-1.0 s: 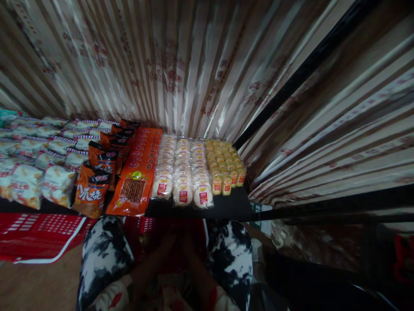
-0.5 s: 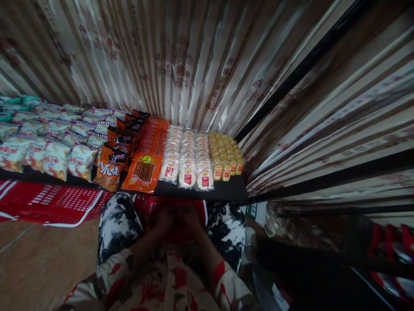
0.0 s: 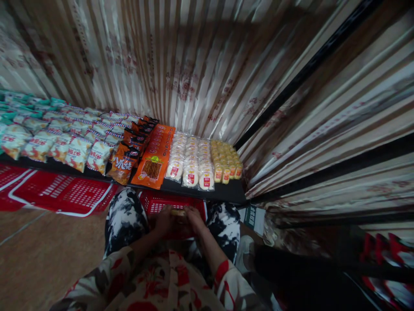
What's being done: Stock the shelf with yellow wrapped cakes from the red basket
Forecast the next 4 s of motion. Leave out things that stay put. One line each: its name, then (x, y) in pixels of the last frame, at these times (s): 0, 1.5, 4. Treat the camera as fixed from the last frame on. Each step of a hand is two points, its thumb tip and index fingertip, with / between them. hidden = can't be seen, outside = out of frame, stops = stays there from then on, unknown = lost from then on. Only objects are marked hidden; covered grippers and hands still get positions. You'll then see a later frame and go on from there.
yellow wrapped cake: (179, 213) (190, 210) (240, 179)
left hand: (172, 215)/(175, 211) (188, 218)/(186, 218) (241, 189)/(244, 185)
right hand: (183, 206)/(184, 210) (191, 209)/(190, 205) (237, 184)/(239, 181)

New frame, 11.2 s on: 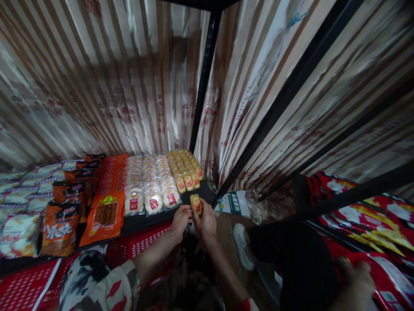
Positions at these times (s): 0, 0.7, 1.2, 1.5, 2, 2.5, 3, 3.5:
yellow wrapped cake: (195, 204) (205, 189) (204, 181) (204, 178) stops
left hand: (192, 213)/(193, 209) (203, 197)/(206, 193) (200, 192)/(200, 185) (199, 192)/(199, 186) (199, 193)/(198, 186) (199, 193)/(199, 186) (200, 193)/(200, 187) (199, 201)/(203, 199)
right hand: (196, 209)/(199, 200) (205, 195)/(210, 187) (205, 186)/(210, 178) (205, 183)/(209, 176) (204, 181)/(205, 176) (202, 183)/(203, 177) (202, 187)/(201, 178) (203, 194)/(201, 187)

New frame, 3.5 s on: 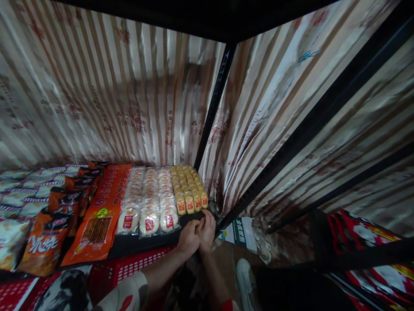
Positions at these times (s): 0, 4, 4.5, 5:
yellow wrapped cake: hidden (143, 268) (156, 262) (162, 261)
left hand: (198, 229)/(203, 227) (139, 254)/(143, 264) (146, 261)/(149, 263) (154, 265)/(159, 268)
right hand: (204, 220)/(202, 211) (151, 273)/(149, 264) (160, 255)/(165, 243) (162, 255)/(166, 236)

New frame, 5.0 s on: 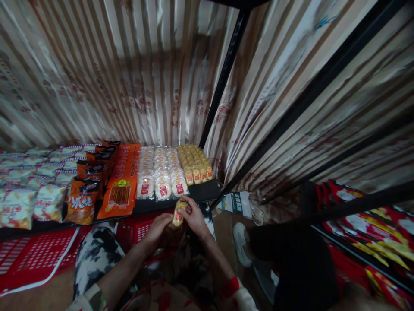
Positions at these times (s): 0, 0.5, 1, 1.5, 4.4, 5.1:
yellow wrapped cake: (179, 213) (187, 203) (196, 198) (199, 191) hidden (191, 182)
left hand: (174, 215)/(177, 219) (188, 210)/(188, 210) (195, 206)/(197, 205) (199, 197)/(200, 195) unknown
right hand: (179, 209)/(181, 198) (188, 204)/(190, 200) (199, 202)/(199, 197) (201, 195)/(202, 190) unknown

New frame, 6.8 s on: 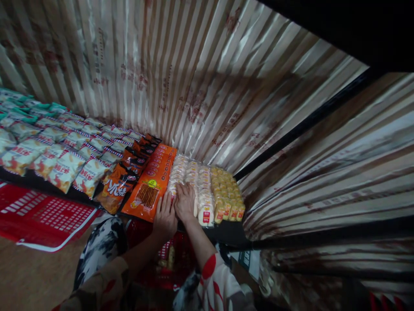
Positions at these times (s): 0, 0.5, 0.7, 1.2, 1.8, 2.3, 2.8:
left hand: (177, 214)/(176, 199) (178, 215)/(176, 200) (178, 216)/(177, 202) (177, 214)/(175, 199) (180, 214)/(177, 199) (179, 214)/(178, 202) (166, 213)/(170, 204)
right hand: (179, 196)/(177, 184) (179, 194)/(176, 184) (177, 194)/(175, 184) (177, 192)/(177, 180) (179, 189)/(177, 178) (174, 179)/(176, 174) (163, 184)/(163, 175)

